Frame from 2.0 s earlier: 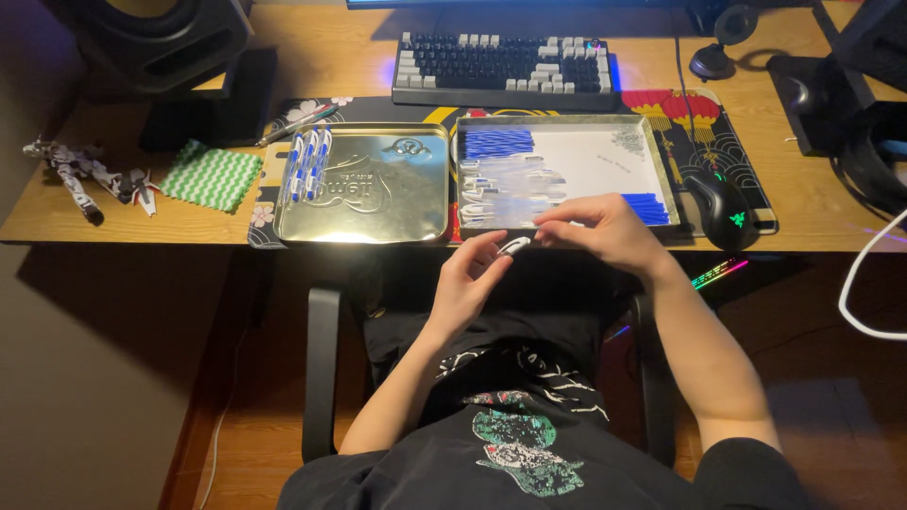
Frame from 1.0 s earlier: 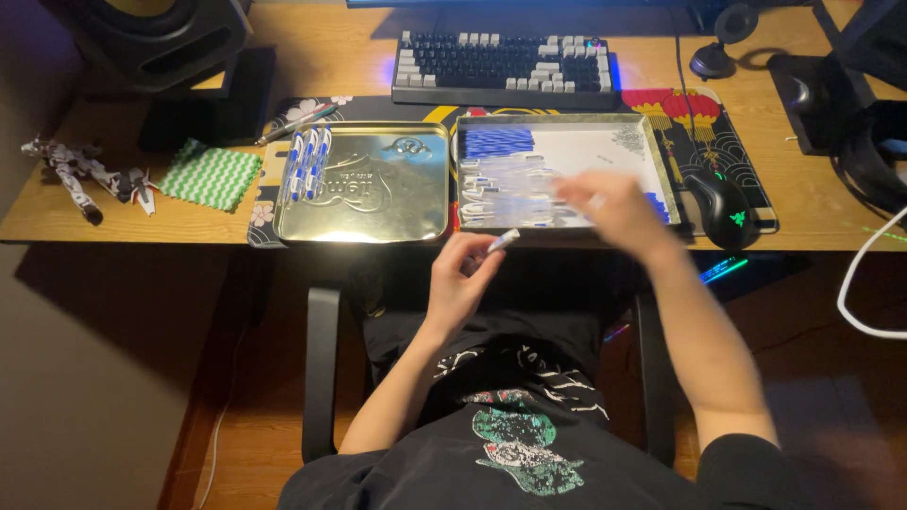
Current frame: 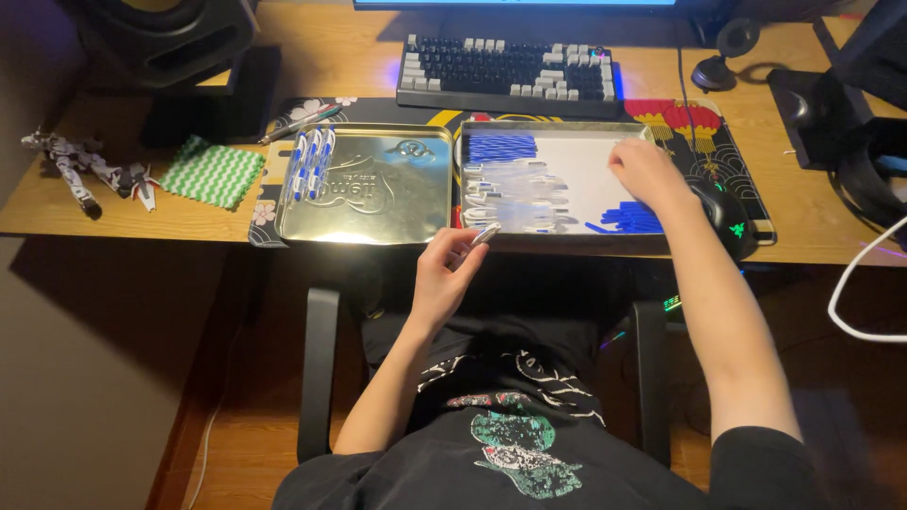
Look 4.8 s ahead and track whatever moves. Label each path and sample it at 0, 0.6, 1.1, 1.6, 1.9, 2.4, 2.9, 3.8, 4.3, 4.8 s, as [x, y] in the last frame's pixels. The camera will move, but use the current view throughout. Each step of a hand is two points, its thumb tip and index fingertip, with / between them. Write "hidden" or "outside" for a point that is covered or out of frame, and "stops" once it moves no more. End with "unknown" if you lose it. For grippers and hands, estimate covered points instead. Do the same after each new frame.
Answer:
clear pen barrel with white clip: [482, 237] [493, 245] [490, 242] [488, 239] [488, 239] [486, 239] [483, 245] [512, 274] [512, 273] [491, 251]
thin blue ink refill: hidden hidden hidden hidden hidden [505, 143] [579, 153] [570, 251] [555, 254] hidden
left hand: [486, 249]/[482, 236] [497, 256]/[493, 241] [492, 253]/[488, 240] [489, 253]/[486, 237] [487, 252]/[484, 236] [487, 251]/[483, 237] [491, 250]/[486, 240] [526, 281]/[536, 259] [525, 278]/[535, 256] [497, 259]/[493, 226]
right hand: [614, 164]/[615, 165] [528, 159]/[529, 148] [528, 160]/[530, 157] [525, 152]/[527, 148] [528, 150]/[531, 145] [528, 145]/[529, 141] [625, 130]/[620, 128] [621, 234]/[619, 226] [588, 232]/[598, 232] [626, 209]/[621, 206]

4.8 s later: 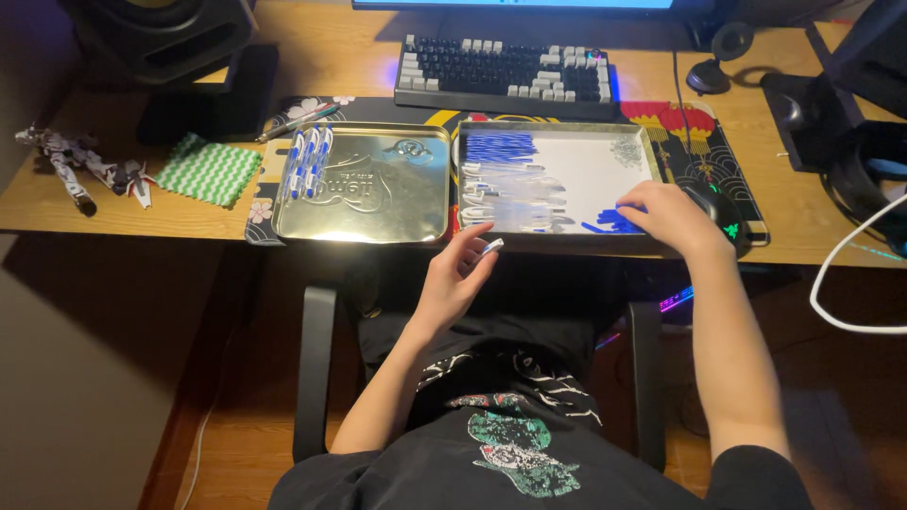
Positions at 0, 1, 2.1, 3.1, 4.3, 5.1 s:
clear pen barrel with white clip: [488, 249] [496, 257] [500, 273] [506, 273] [506, 263] [517, 267]
blue pen plunger: hidden [623, 198] [535, 260] [533, 264] [535, 253] [536, 269]
left hand: [493, 258]/[490, 225] [505, 263]/[512, 242] [522, 272]/[527, 262] [520, 274]/[524, 265] [509, 272]/[519, 256] [519, 271]/[527, 249]
right hand: [622, 209]/[616, 205] [623, 192]/[627, 180] [541, 254]/[546, 242] [537, 263]/[539, 250] [543, 256]/[552, 222] [530, 290]/[541, 212]

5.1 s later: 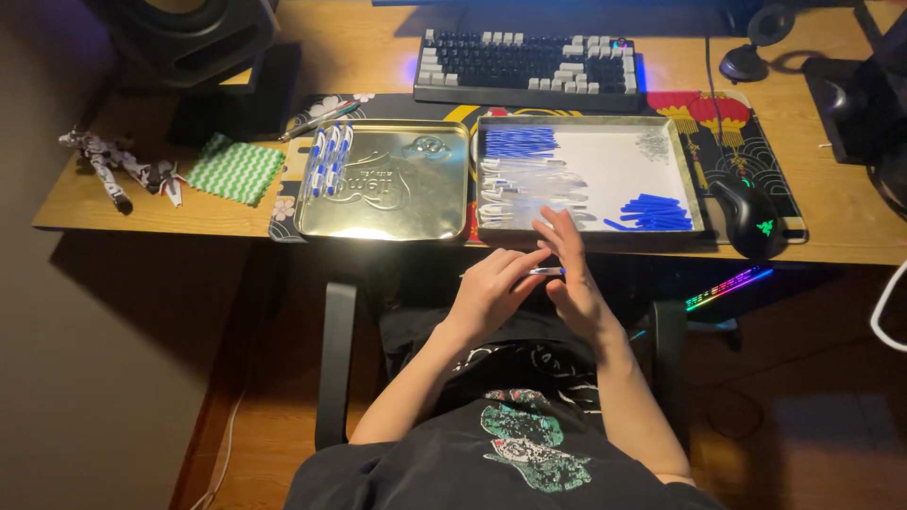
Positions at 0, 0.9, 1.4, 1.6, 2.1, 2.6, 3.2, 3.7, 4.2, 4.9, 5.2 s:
clear pen barrel with white clip: [539, 271] [539, 266] [549, 280] [509, 251] [404, 193] [368, 175] [350, 145] [350, 163] stops
blue pen plunger: [558, 271] [561, 260] [572, 279] [529, 244] hidden hidden hidden hidden hidden hidden hidden
clear pen barrel with white clip: hidden hidden hidden hidden hidden hidden hidden hidden hidden [520, 195] [484, 188]
left hand: [541, 273]/[549, 250] [533, 271]/[537, 259] [549, 284]/[550, 274] [512, 260]/[509, 250] [396, 201]/[401, 191] [370, 184]/[370, 183] [365, 171]/[354, 178] [481, 193]/[483, 181] [505, 213]/[502, 206] [515, 205]/[515, 191] [474, 185]/[463, 156]
right hand: [552, 293]/[564, 212] [613, 262]/[585, 214] [584, 290]/[579, 215] [604, 273]/[601, 207] [592, 264]/[598, 209] [581, 255]/[593, 209] [581, 247]/[576, 225] [605, 237]/[590, 236] [601, 240]/[583, 240] [607, 237]/[591, 238] [652, 200]/[636, 202]

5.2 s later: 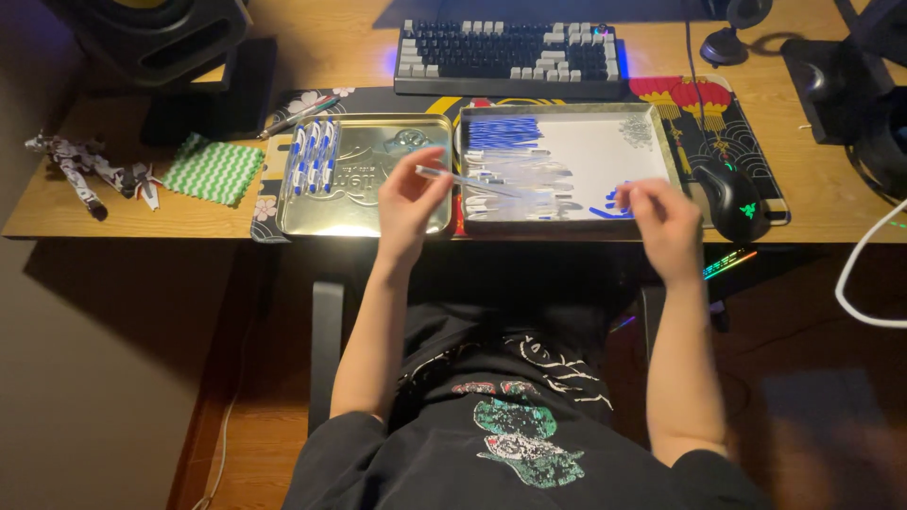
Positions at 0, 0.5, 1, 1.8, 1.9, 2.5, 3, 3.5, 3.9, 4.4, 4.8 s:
clear pen barrel with white clip: [465, 181] [465, 228] [456, 251] [488, 244] [496, 245] [506, 256] [507, 252] [507, 254] [498, 248] stops
left hand: [455, 179]/[442, 149] [439, 218]/[426, 186] [451, 219]/[447, 201] [501, 251]/[497, 230] [506, 254]/[506, 233] [513, 263]/[517, 234] [509, 261]/[506, 221] [510, 262]/[504, 217] [504, 255]/[495, 213] [498, 249]/[488, 209] [502, 251]/[493, 214]
right hand: [633, 187]/[617, 191] [649, 143]/[645, 148] [632, 146]/[628, 150] [583, 178]/[578, 161] [578, 189]/[571, 174] [530, 253]/[522, 245] [531, 246]/[524, 241] [529, 247]/[521, 243] [582, 204]/[576, 189] [616, 169]/[617, 171] [611, 153]/[606, 151]

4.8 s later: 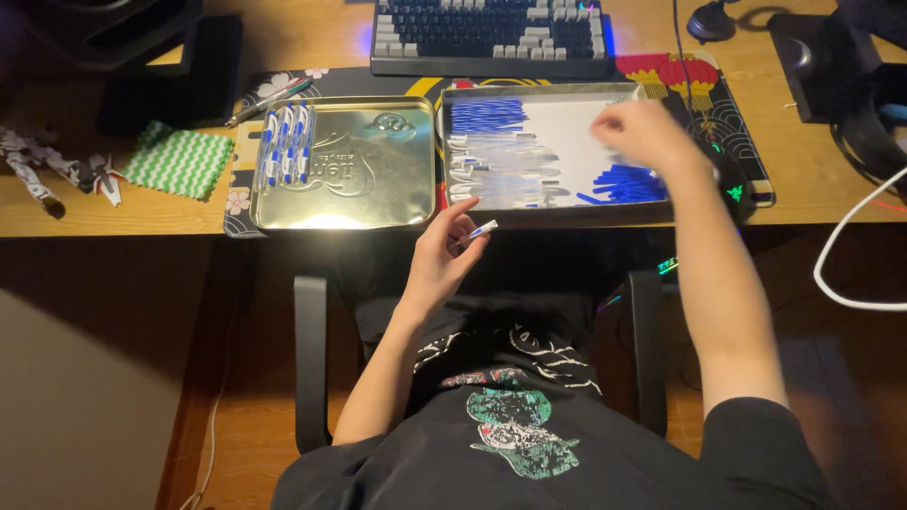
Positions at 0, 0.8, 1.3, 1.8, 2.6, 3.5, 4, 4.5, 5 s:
clear pen barrel with white clip: [479, 231] [471, 219] [474, 220] [471, 221] [504, 262] [486, 259] stops
thin blue ink refill: hidden hidden hidden [487, 94] [574, 237] [552, 235] [546, 231] [542, 234] hidden
left hand: [487, 239]/[477, 201] [476, 232]/[473, 203] [480, 233]/[476, 205] [477, 234]/[477, 209] [523, 265]/[525, 250] [511, 256]/[515, 248] [505, 249]/[506, 239] [508, 250]/[508, 241] [510, 253]/[513, 236]
right hand: [597, 135]/[592, 133] [524, 114]/[521, 112] [518, 111]/[513, 107] [517, 99]/[514, 100] [634, 209]/[633, 206] [602, 214]/[599, 215] [593, 216]/[592, 214] [587, 215]/[586, 215] [622, 170]/[614, 170]

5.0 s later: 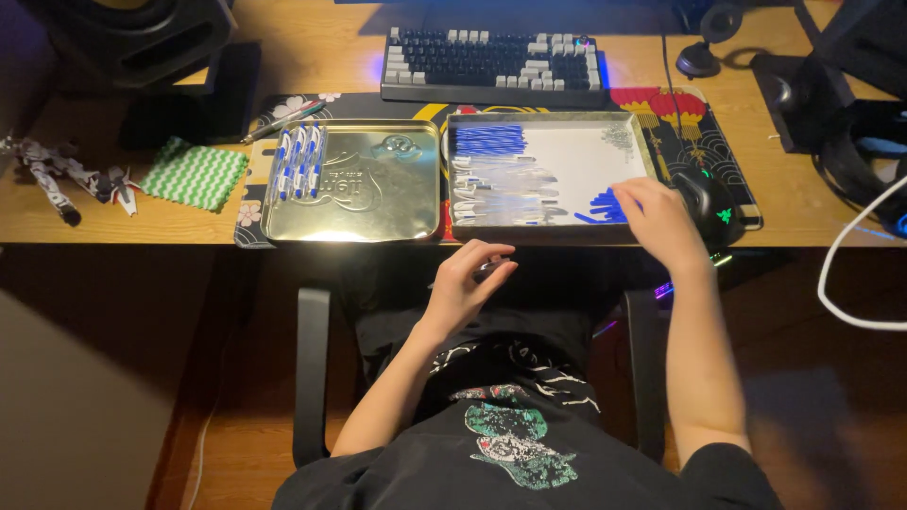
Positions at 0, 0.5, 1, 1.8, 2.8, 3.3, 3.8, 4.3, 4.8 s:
blue pen plunger: hidden [617, 166] [620, 183] [612, 159] [533, 250] [526, 254] [520, 255] [519, 253] [534, 269]
left hand: [514, 265]/[516, 249] [517, 266]/[519, 249] [516, 266]/[517, 254] [516, 266]/[517, 255] [520, 267]/[523, 255] [513, 263]/[516, 253] [515, 263]/[516, 253] [508, 270]/[513, 246] [512, 273]/[521, 267]
right hand: [619, 191]/[611, 192] [628, 160]/[623, 161] [620, 180]/[621, 186] [615, 170]/[620, 165] [540, 244]/[550, 234] [518, 254]/[530, 245] [516, 256]/[519, 247] [513, 257]/[514, 247] [521, 284]/[538, 204]

